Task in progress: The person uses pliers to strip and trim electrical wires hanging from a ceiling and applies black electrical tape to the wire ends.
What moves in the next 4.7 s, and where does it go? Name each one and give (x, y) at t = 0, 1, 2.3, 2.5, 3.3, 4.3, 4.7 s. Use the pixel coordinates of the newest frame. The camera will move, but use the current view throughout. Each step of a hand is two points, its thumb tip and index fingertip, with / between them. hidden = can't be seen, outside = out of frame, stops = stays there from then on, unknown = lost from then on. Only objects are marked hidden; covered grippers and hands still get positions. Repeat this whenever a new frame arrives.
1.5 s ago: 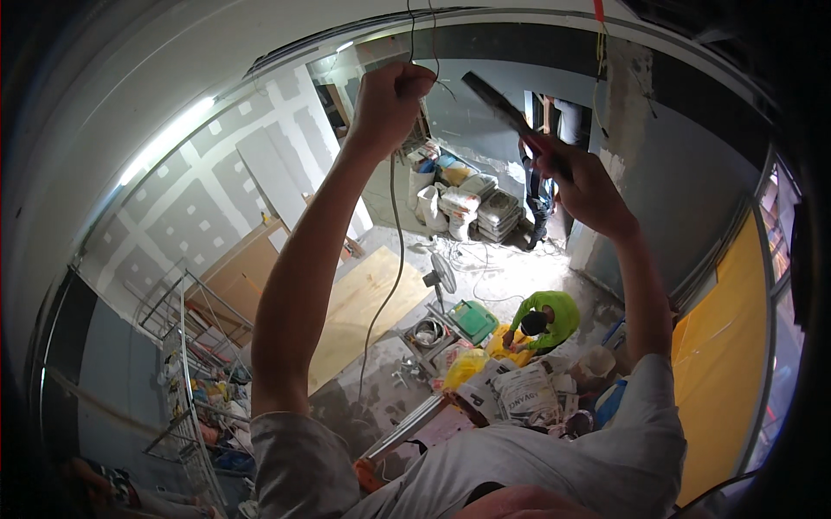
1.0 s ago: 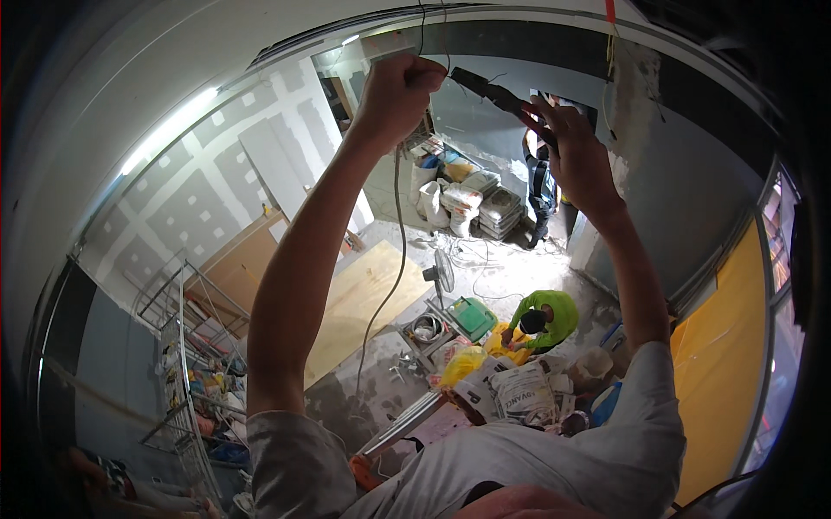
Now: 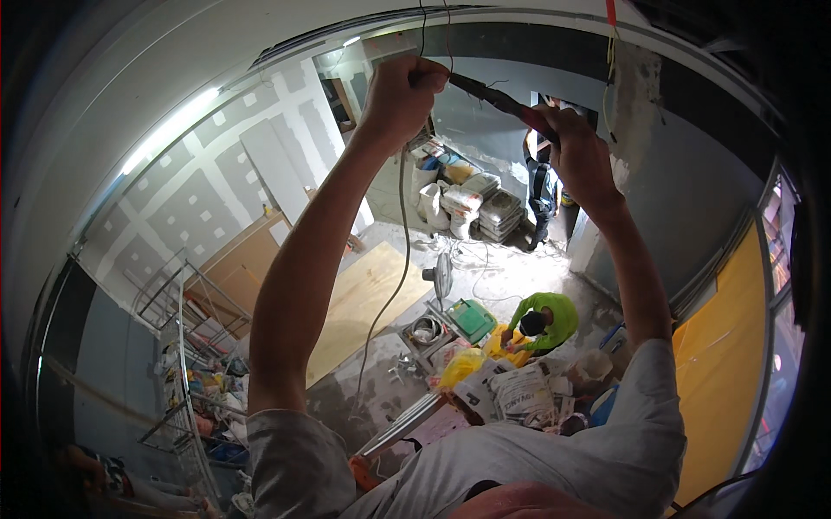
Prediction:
red-handled pliers: (510, 106) (471, 16) (482, 138) (471, 142) (462, 126) (461, 132) (506, 56)
grey cable with thin electrical wires: (403, 166) (392, 194) (416, 172) (419, 175) (420, 179) (402, 170) (403, 168)
left hand: (443, 79)/(444, 72) (483, 100)/(439, 75) (449, 77)/(446, 83) (450, 76)/(449, 83) (450, 77)/(449, 84) (411, 74)/(413, 81) (427, 77)/(429, 82)
right hand: (551, 133)/(539, 109) (450, 58)/(450, 67) (479, 161)/(468, 160) (467, 169)/(455, 170) (456, 149)/(442, 155) (438, 156)/(448, 173) (459, 90)/(464, 94)

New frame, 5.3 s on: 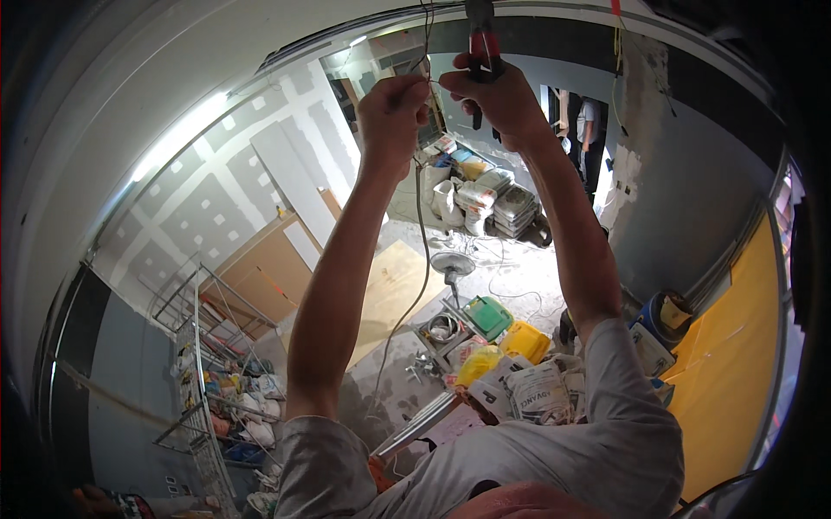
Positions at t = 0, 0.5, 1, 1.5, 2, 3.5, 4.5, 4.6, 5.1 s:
red-handled pliers: (483, 42) (472, 42) (458, 37) (453, 36) (451, 31) (444, 107) stops
grey cable with thin electrical wires: (418, 175) (427, 179) (424, 180) (421, 180) (423, 176) (396, 180) stops
left hand: (427, 85)/(430, 83) (424, 91)/(427, 86) (430, 95)/(421, 86) (427, 93)/(415, 92) (418, 92)/(423, 91) (406, 90)/(403, 93) (402, 89)/(401, 91) stops
right hand: (445, 83)/(456, 69) (434, 90)/(442, 77) (432, 89)/(430, 75) (432, 85)/(430, 65) (425, 82)/(424, 61) (448, 130)/(439, 116) (458, 126)/(449, 118) (462, 128)/(450, 115) (467, 131)/(453, 112)

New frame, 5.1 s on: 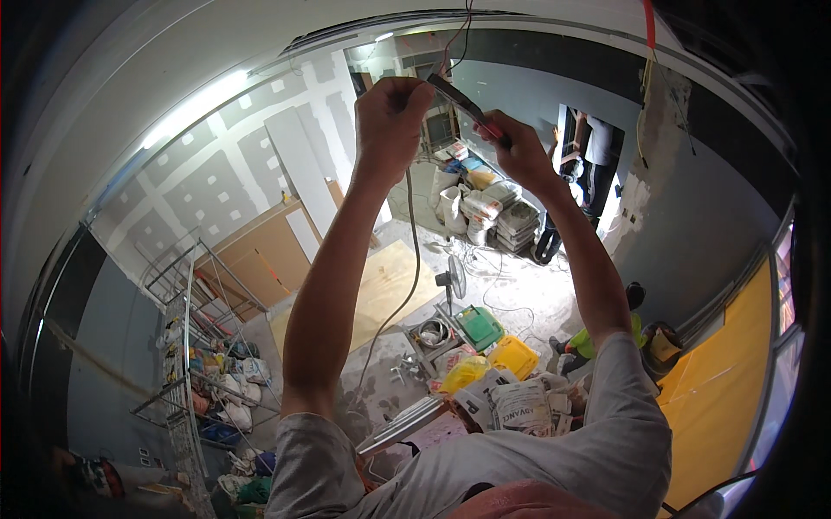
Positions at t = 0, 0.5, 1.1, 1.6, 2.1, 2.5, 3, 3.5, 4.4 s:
red-handled pliers: (475, 113) (484, 115) (483, 115) (505, 126) (529, 240) (485, 345) (387, 395) (286, 391) hidden
grey cable with thin electrical wires: (409, 178) (423, 185) (399, 198) (385, 194) (422, 188) (400, 314) (359, 316) stops
left hand: (432, 88)/(429, 88) (416, 102)/(421, 99) (426, 118)/(422, 109) (425, 114)/(422, 108) (448, 122)/(444, 114) (415, 208)/(411, 203) (393, 385)/(404, 385) (320, 400)/(291, 359) unknown
right hand: (491, 140)/(480, 119) (491, 138)/(488, 129) (505, 141)/(492, 133) (502, 151)/(494, 143) (518, 260)/(514, 264) (488, 368)/(490, 365) (414, 427)/(403, 392) (339, 420)/(312, 384) unknown

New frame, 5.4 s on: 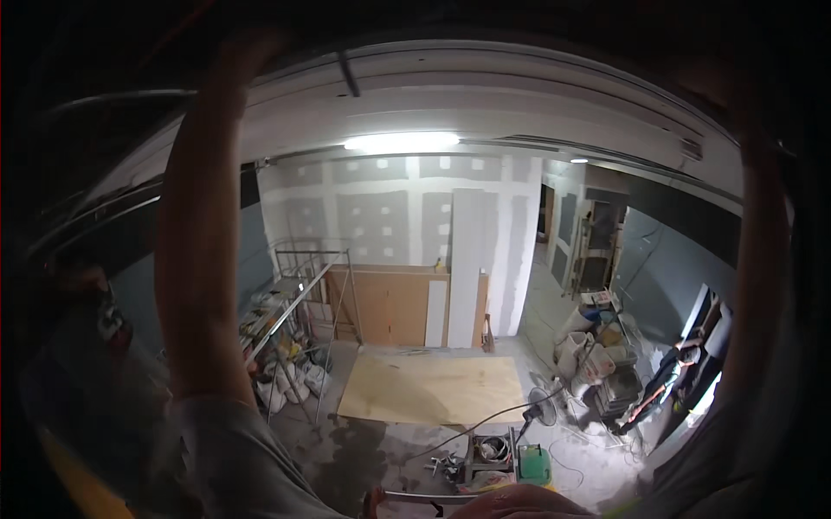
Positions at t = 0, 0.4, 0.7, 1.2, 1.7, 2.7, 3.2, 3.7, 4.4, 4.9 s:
left hand: (287, 24)/(291, 8) (288, 10)/outside outside outside (357, 26)/(366, 27) (306, 2)/outside outside/(315, 0) outside (346, 21)/(357, 26) (267, 154)/(250, 96)
right hand: (661, 54)/(673, 54) (659, 59)/(665, 58) (660, 62)/(663, 60) (650, 58)/(650, 58) (648, 86)/(632, 81) (671, 73)/(700, 67) (681, 68)/(699, 56) (593, 46)/(591, 35) outside (652, 219)/(641, 193)

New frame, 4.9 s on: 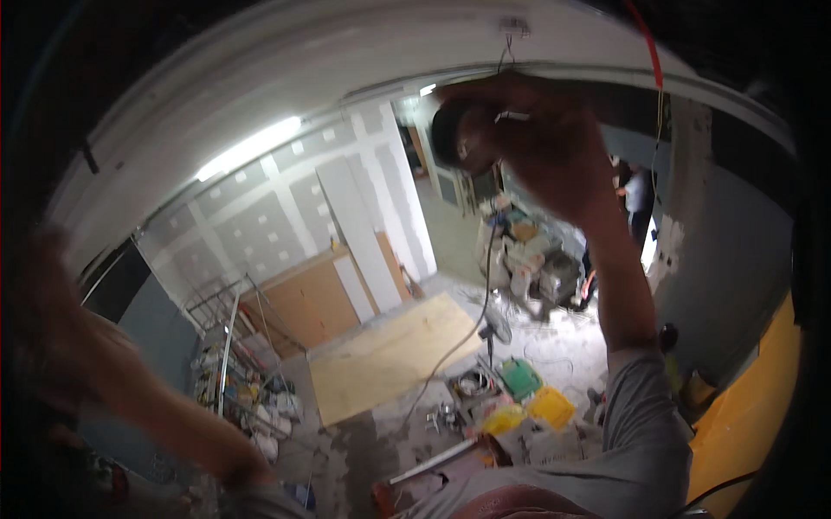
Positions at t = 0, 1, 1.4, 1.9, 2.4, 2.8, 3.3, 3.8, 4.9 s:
black electrical tape roll: (462, 135) (461, 365) (468, 362) (470, 360) (478, 354) (484, 343) (490, 348) (558, 252) (529, 171)
left hand: (87, 253)/(59, 211) (456, 374)/(453, 362) (459, 374)/(456, 370) (462, 371)/(457, 368) (459, 366)/(458, 364) (459, 358)/(458, 357) (475, 354)/(474, 351) (487, 227)/(481, 218) (504, 162)/(507, 159)
right hand: (485, 119)/(461, 96) (469, 384)/(464, 367) (476, 380)/(472, 366) (476, 376)/(474, 363) (482, 370)/(480, 357) (486, 365)/(488, 349) (496, 362)/(493, 337) (559, 255)/(558, 246) (522, 162)/(522, 162)

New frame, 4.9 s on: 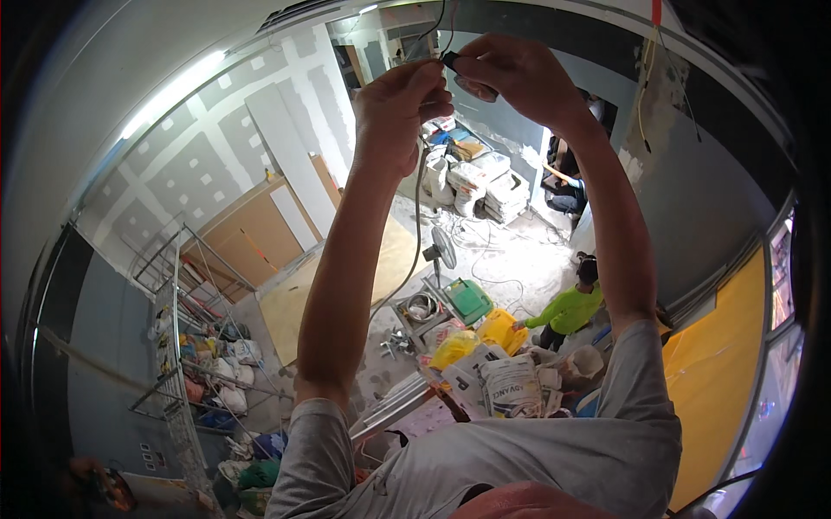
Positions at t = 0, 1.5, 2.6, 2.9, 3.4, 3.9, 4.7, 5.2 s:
black electrical tape roll: (473, 83) (465, 76) (396, 47) (381, 54) (405, 50) (445, 74) (406, 41) (380, 45)
grey cable with thin electrical wires: (421, 169) (423, 193) (417, 221) (419, 203) (398, 225) (407, 169) (415, 173) (421, 170)
left hand: (434, 69)/(440, 67) (445, 70)/(439, 61) (430, 69)/(421, 66) (420, 65)/(415, 62) (394, 64)/(390, 61) (426, 58)/(425, 56) (415, 59)/(420, 60) (413, 59)/(412, 64)
right hand: (462, 70)/(461, 70) (448, 66)/(446, 58) (425, 50)/(404, 37) (423, 40)/(400, 24) (415, 56)/(421, 27) (436, 72)/(438, 46) (428, 52)/(416, 39) (426, 36)/(419, 25)

